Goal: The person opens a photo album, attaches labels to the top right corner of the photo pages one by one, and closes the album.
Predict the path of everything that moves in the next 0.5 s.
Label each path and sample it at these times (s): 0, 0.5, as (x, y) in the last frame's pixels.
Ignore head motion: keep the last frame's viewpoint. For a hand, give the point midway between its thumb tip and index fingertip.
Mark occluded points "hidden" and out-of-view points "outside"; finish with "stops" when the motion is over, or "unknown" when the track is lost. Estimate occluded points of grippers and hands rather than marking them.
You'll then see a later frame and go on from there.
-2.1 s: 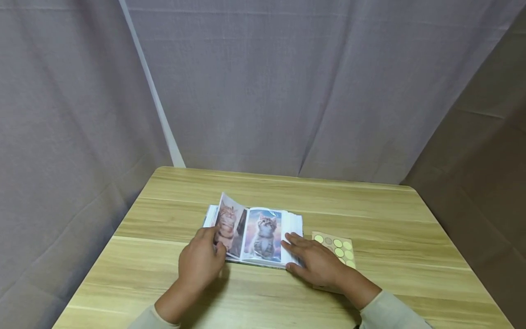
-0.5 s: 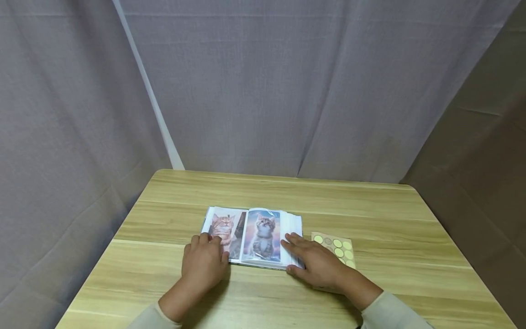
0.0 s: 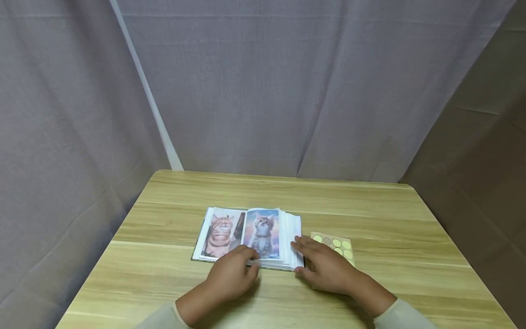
left hand: (267, 261) (286, 270)
right hand: (302, 254) (318, 257)

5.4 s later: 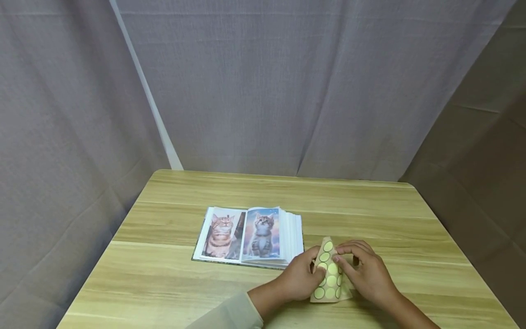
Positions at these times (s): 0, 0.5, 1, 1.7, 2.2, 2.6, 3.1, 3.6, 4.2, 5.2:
round gold sticker: hidden hidden (333, 258) (335, 257) (335, 259) (336, 259) (336, 259) (336, 259) (335, 259) (324, 245)
left hand: (337, 262) (337, 261) (335, 260) (323, 254) (326, 261) (325, 264) (327, 273) (301, 261) (273, 261) (273, 270)
right hand: (344, 254) (344, 257) (344, 263) (347, 260) (344, 261) (344, 261) (345, 261) (345, 260) (345, 259) (335, 245)

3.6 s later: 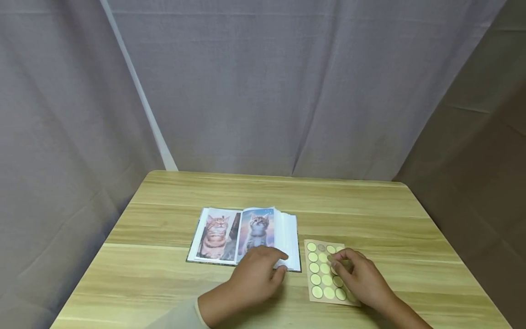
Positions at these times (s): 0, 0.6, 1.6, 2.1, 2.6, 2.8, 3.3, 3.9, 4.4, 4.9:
round gold sticker: (330, 259) (330, 259) (319, 245) (308, 239) (302, 236) (296, 234) (287, 230) (279, 226) (273, 223) (268, 221)
left hand: (295, 261) (269, 261) (268, 270) unknown
right hand: (339, 260) (339, 258) (330, 244) (320, 239) (313, 235) (309, 234) (299, 230) (291, 227) (285, 223) (280, 220)

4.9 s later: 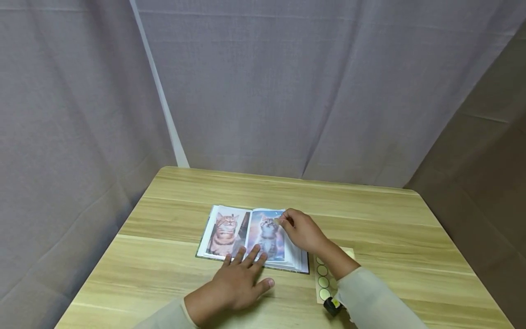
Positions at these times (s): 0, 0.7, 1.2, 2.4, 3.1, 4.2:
round gold sticker: (277, 221) (271, 220) (266, 217) (259, 214) (256, 213) (252, 212)
right hand: (289, 221) (283, 219) (278, 216) (271, 213) (267, 212) (263, 210)

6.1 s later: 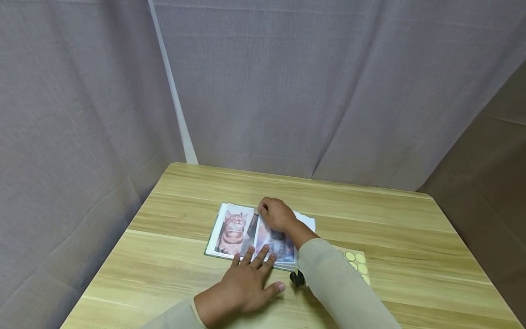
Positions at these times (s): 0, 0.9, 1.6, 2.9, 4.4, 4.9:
right hand: (268, 209) (267, 211) (267, 208) (272, 221) (303, 241) (318, 244)

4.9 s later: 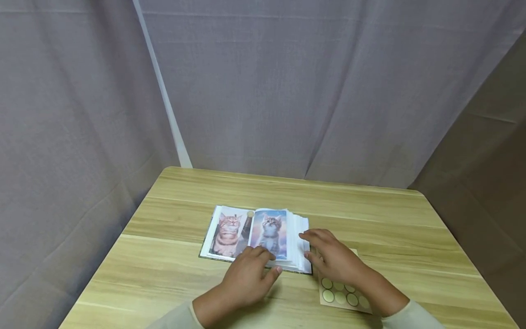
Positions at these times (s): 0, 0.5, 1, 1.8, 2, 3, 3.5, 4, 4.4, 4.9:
sheet of round gold stickers: (342, 287) (342, 287) (342, 287) (342, 287) (342, 287) (340, 276) (341, 277) (344, 278) (343, 282) (343, 286)
left hand: (286, 262) (298, 267) (310, 274) (319, 278) (321, 277) (335, 274) (335, 263) (332, 253) (337, 255) (340, 258)
right hand: (310, 243) (326, 247) (336, 254) (345, 263) (347, 266) (350, 275) (351, 276) (351, 279) (348, 281) (351, 264)

